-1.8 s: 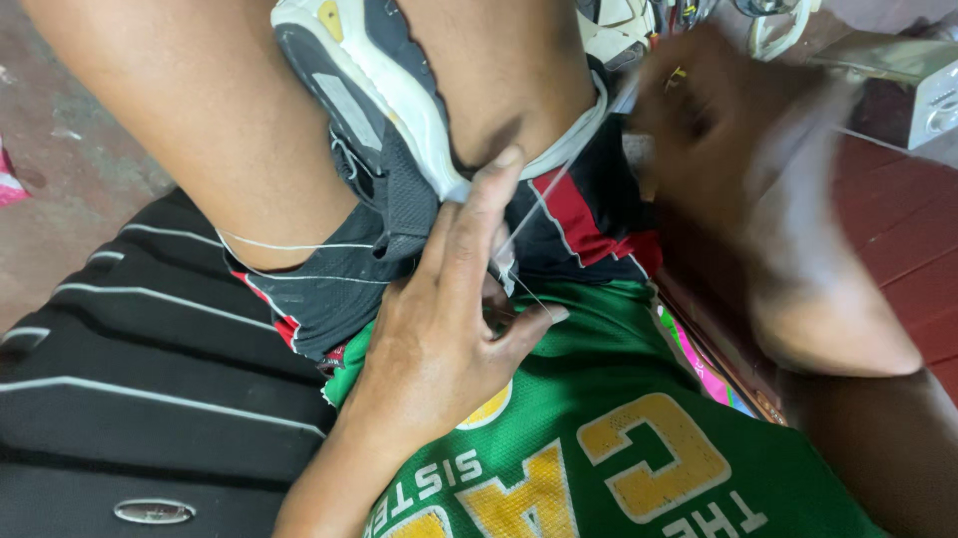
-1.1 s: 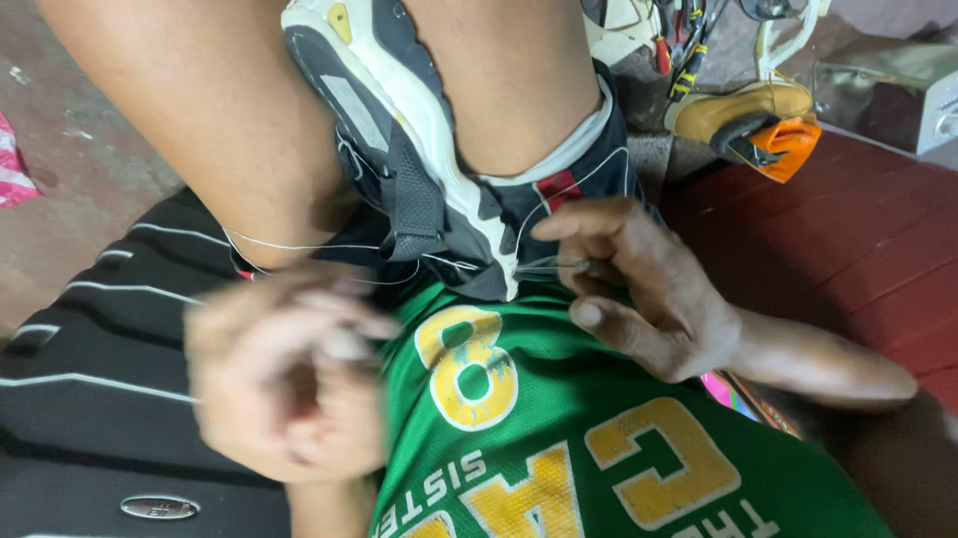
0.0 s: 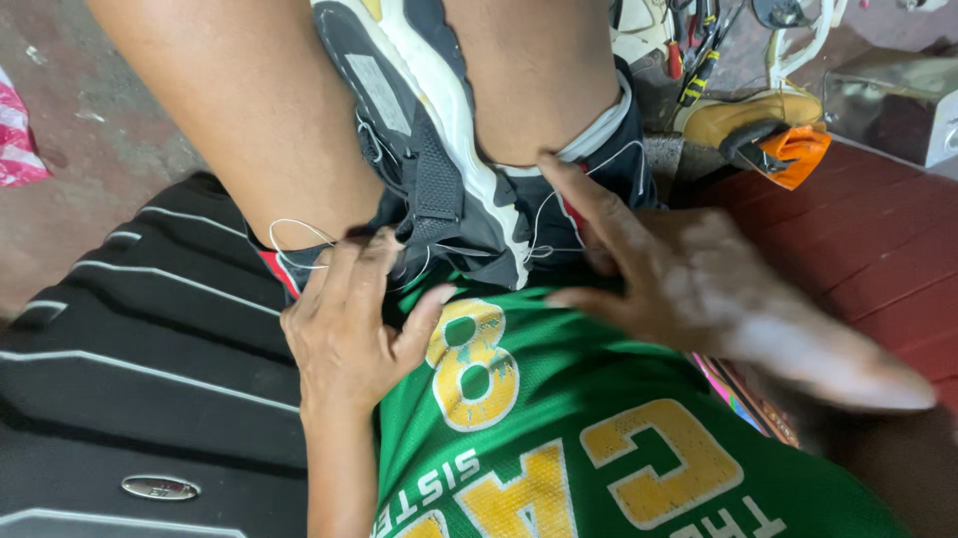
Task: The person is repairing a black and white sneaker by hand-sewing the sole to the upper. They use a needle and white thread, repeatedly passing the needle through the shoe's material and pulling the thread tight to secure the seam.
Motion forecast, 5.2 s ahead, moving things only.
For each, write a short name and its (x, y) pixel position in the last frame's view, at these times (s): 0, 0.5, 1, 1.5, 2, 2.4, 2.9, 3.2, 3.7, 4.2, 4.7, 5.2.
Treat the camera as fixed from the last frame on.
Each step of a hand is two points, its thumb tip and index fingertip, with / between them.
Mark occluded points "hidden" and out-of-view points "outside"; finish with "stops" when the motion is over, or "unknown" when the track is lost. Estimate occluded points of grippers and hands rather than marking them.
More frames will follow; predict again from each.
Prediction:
white thread: (311, 229) (325, 207) (332, 208) (331, 220) (370, 202) (368, 223) (392, 254) (352, 233) (314, 223) (298, 220) stops
stitching awl needle: (550, 251) (552, 242) hidden hidden hidden hidden hidden hidden (532, 245) (530, 243) (530, 245) (530, 254)
left hand: (441, 279)/(390, 242) (403, 242)/(388, 281) (461, 264)/(443, 241) (482, 270)/(441, 240) (483, 270)/(433, 267) (474, 269)/(413, 300) (332, 245)/(311, 254) (422, 274)/(409, 265) (486, 246)/(465, 224) (489, 241)/(466, 223) (487, 245)/(462, 223) (485, 249)/(456, 231)
right hand: (570, 309)/(571, 175) (502, 305)/(526, 183) (553, 269)/(567, 212) (588, 247)/(606, 247) (495, 270)/(518, 276) (492, 245)/(519, 260) (691, 186)/(641, 203) (631, 202)/(601, 188) (582, 252)/(540, 232) (595, 281)/(548, 237) (564, 246)/(543, 232) (554, 253)/(542, 243)

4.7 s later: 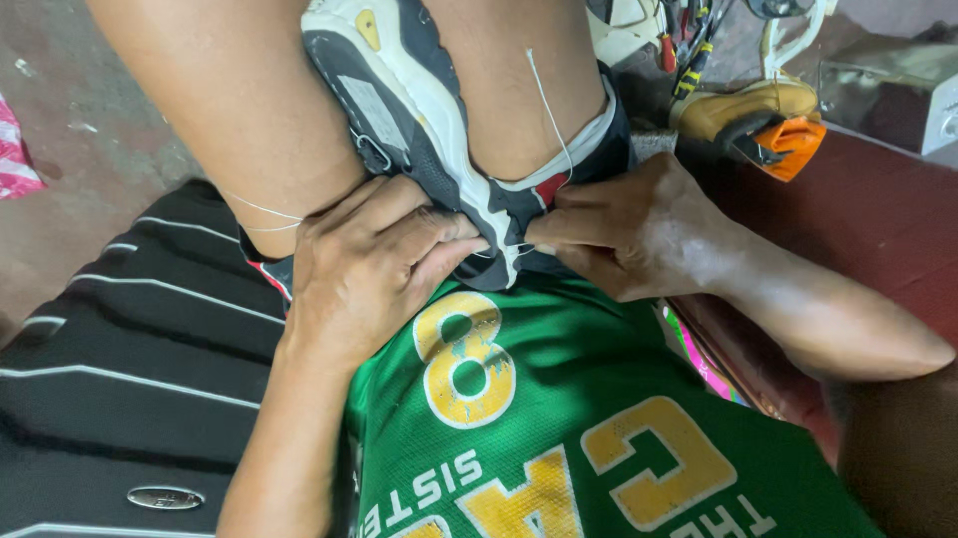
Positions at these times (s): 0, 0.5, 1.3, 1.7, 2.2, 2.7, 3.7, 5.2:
black and white sneaker: (419, 140) (424, 140) (434, 148) (423, 150) (423, 134) (436, 123) (417, 132) (418, 124)
white thread: (284, 218) (284, 218) (284, 218) (284, 218) (298, 222) (309, 231) (324, 236) (313, 232)
stitching awl needle: (525, 248) (525, 257) hidden hidden (532, 244) (533, 246) (523, 246) (531, 228)
left hand: (481, 250)/(457, 228) (480, 254)/(451, 236) (473, 251)/(457, 231) (469, 256)/(456, 233) (463, 285)/(453, 275) (468, 266)/(432, 243) (461, 260)/(463, 243) (469, 244)/(454, 234)
right hand: (559, 249)/(538, 235) (549, 256)/(537, 247) (534, 261)/(545, 260) (528, 263)/(541, 254) (556, 246)/(549, 236) (552, 250)/(555, 240) (541, 260)/(549, 238) (527, 253)/(588, 228)

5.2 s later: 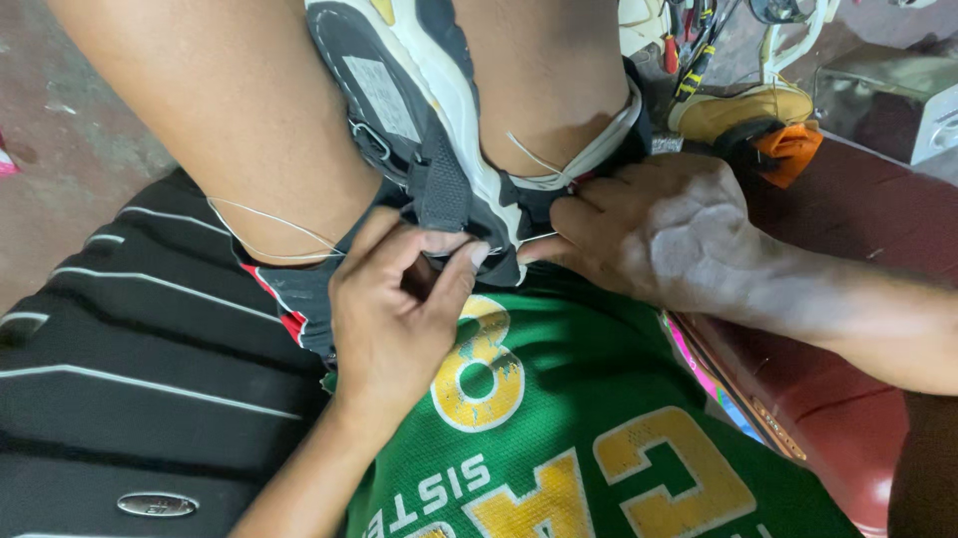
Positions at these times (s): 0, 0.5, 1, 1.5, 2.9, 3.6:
black and white sneaker: (422, 127) (403, 128) (407, 131) (398, 126) (416, 127) (419, 121)
white thread: (311, 239) (308, 242) (310, 243) (312, 241) (331, 251) (334, 246)
stitching awl needle: (539, 236) (479, 244) (478, 244) (537, 236) (555, 253) (543, 266)
left hand: (475, 252)/(459, 241) (517, 272)/(448, 235) (516, 271)/(448, 229) (516, 273)/(449, 227) (531, 292)/(506, 270) (514, 278)/(518, 253)
right hand: (534, 261)/(598, 236) (534, 257)/(554, 235) (538, 251)/(566, 229) (585, 240)/(578, 240) (579, 268)/(617, 236) (568, 297)/(571, 252)

